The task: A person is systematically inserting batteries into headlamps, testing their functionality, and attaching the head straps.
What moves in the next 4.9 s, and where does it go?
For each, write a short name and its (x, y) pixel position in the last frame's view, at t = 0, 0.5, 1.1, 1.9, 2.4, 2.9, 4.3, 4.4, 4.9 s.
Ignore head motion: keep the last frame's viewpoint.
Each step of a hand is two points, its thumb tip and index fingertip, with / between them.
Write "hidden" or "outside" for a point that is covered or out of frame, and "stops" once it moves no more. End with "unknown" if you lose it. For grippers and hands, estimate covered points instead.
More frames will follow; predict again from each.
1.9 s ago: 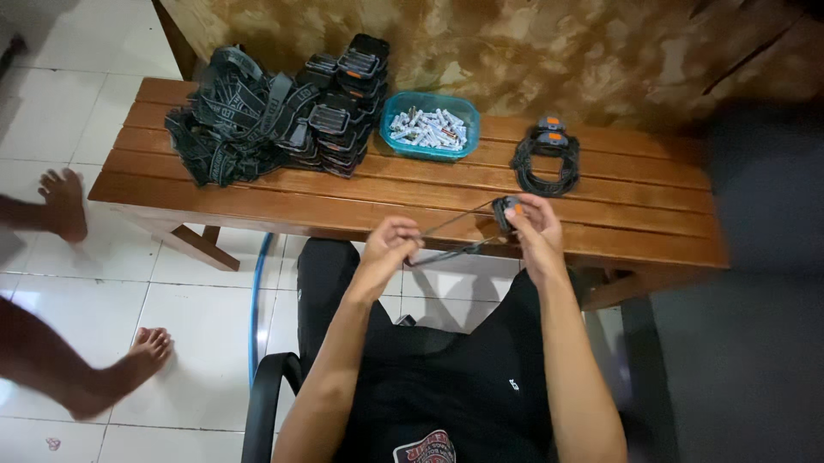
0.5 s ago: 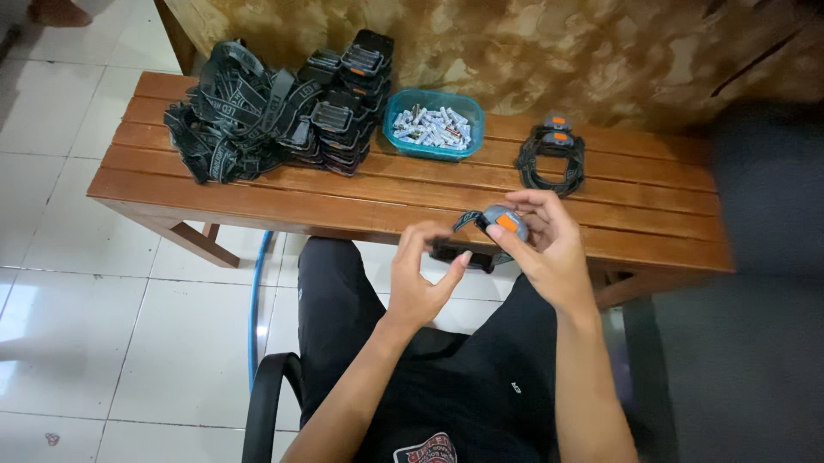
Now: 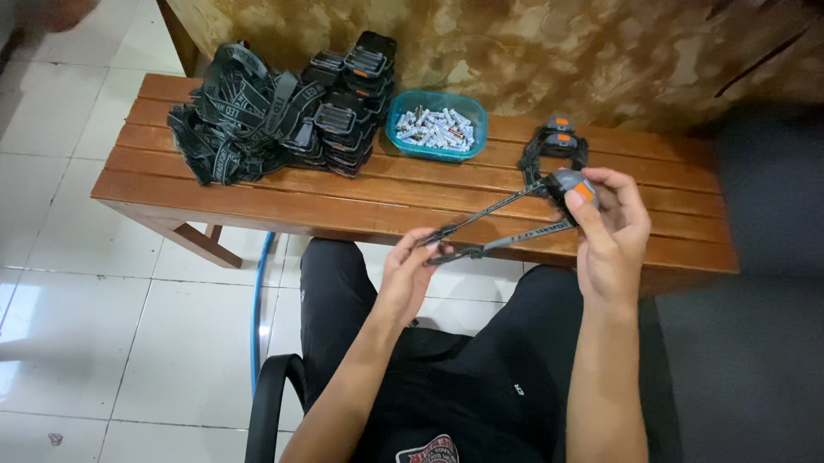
grey headlamp with orange button and strap: (547, 206) (541, 210) (486, 251) (475, 239) (442, 228) (502, 241) (466, 226) (458, 225) (440, 235)
left hand: (434, 246)/(436, 233) (427, 243)/(412, 223) (475, 252)/(476, 229) (469, 244)/(462, 224) (419, 211)/(430, 212) (455, 253)/(455, 232) (473, 212)/(483, 170) (451, 199)/(459, 164) (424, 206)/(415, 174)
right hand: (567, 192)/(584, 173) (562, 195)/(575, 176) (481, 255)/(491, 218) (487, 246)/(493, 217) (494, 260)/(486, 237) (508, 236)/(505, 205) (486, 247)/(488, 222) (486, 258)/(485, 246) (458, 253)/(460, 221)

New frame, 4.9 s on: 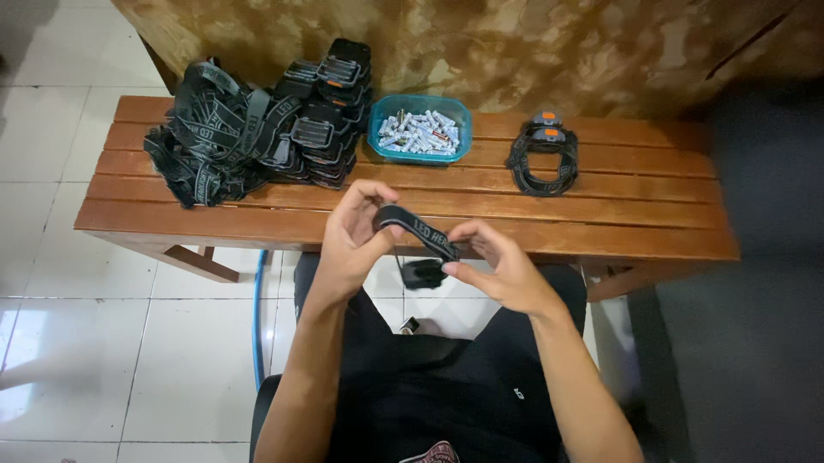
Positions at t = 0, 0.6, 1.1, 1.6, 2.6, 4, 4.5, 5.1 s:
grey headlamp with orange button and strap: (422, 255) (452, 270) (445, 273) (441, 255) (457, 250) (468, 266) (438, 250) (465, 261)
left hand: (403, 227)/(392, 194) (449, 261)/(443, 246) (443, 242)/(427, 269) (361, 205)/(363, 237) (407, 233)/(404, 220) (433, 239)/(467, 260) (423, 227)/(426, 210) (469, 270)/(475, 206)
right hand: (443, 271)/(444, 237) (453, 272)/(452, 237) (451, 272)/(451, 241) (476, 268)/(477, 242) (466, 272)/(469, 224) (467, 247)/(469, 259) (465, 311)/(463, 319) (472, 275)/(470, 228)

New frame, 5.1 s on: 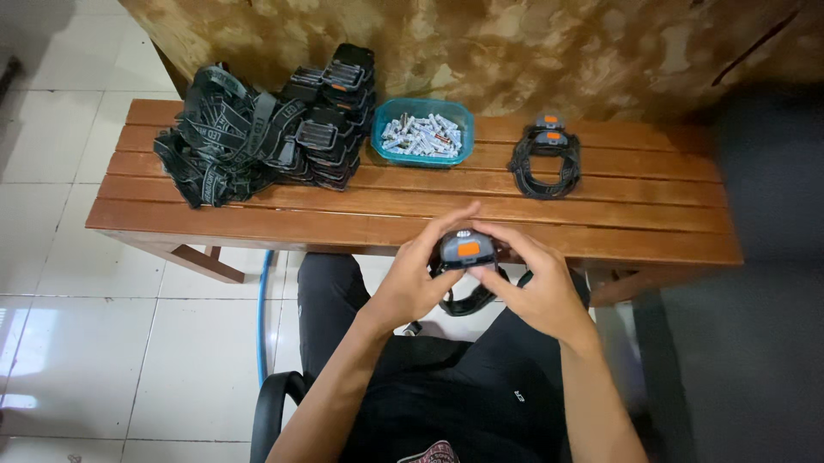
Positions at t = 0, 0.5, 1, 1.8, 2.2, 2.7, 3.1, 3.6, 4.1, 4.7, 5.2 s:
grey headlamp with orange button and strap: (466, 257) (530, 226) (507, 233) (470, 254) (461, 252) (464, 257) (480, 242) (530, 203) (556, 161) stops
left hand: (470, 267)/(476, 203) (467, 265)/(470, 254) (490, 273)/(467, 207) (468, 247)/(474, 224) (453, 229)/(458, 225) (466, 237)/(466, 234) (467, 230)/(465, 224) (515, 214)/(515, 189) (537, 162)/(542, 151) (537, 178)/(539, 158) (544, 177)/(548, 166)
right hand: (473, 271)/(471, 225) (547, 237)/(572, 200) (518, 255)/(538, 219) (483, 251)/(480, 230) (467, 265)/(472, 225) (473, 259)/(479, 230) (482, 252)/(487, 224) (541, 210)/(546, 185) (565, 166)/(571, 145) (564, 171)/(574, 157) (543, 204)/(550, 185)

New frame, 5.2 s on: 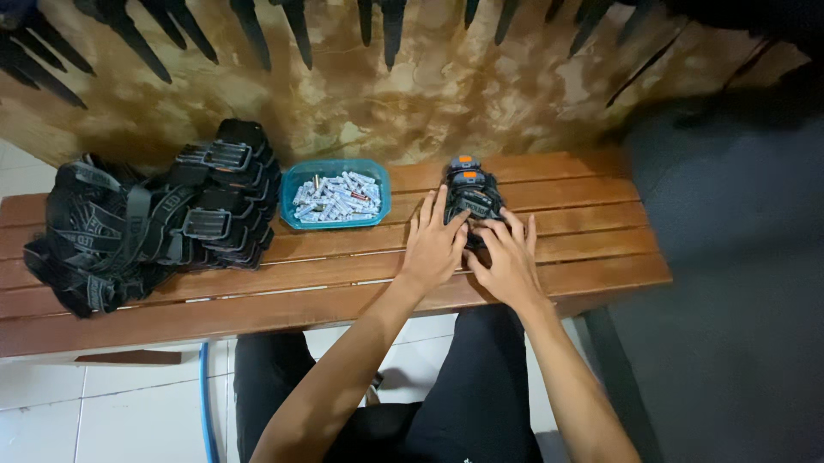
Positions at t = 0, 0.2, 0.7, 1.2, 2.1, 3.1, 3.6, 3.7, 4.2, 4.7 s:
left hand: (464, 229)/(468, 215) (469, 222)/(465, 216) (470, 181)/(465, 156) (470, 188)/(463, 158) (454, 199)/(444, 179) (463, 223)/(440, 203) (462, 260)/(467, 230) (462, 260)/(467, 230) (443, 274)/(427, 232) (315, 301)/(305, 305)
right hand: (469, 255)/(473, 235) (470, 254)/(475, 235) (481, 222)/(489, 200) (476, 227)/(483, 206) (506, 233)/(522, 223) (503, 222)/(521, 214) (469, 256)/(480, 238) (469, 256)/(480, 240) (513, 242)/(521, 235) (513, 255)/(522, 250)

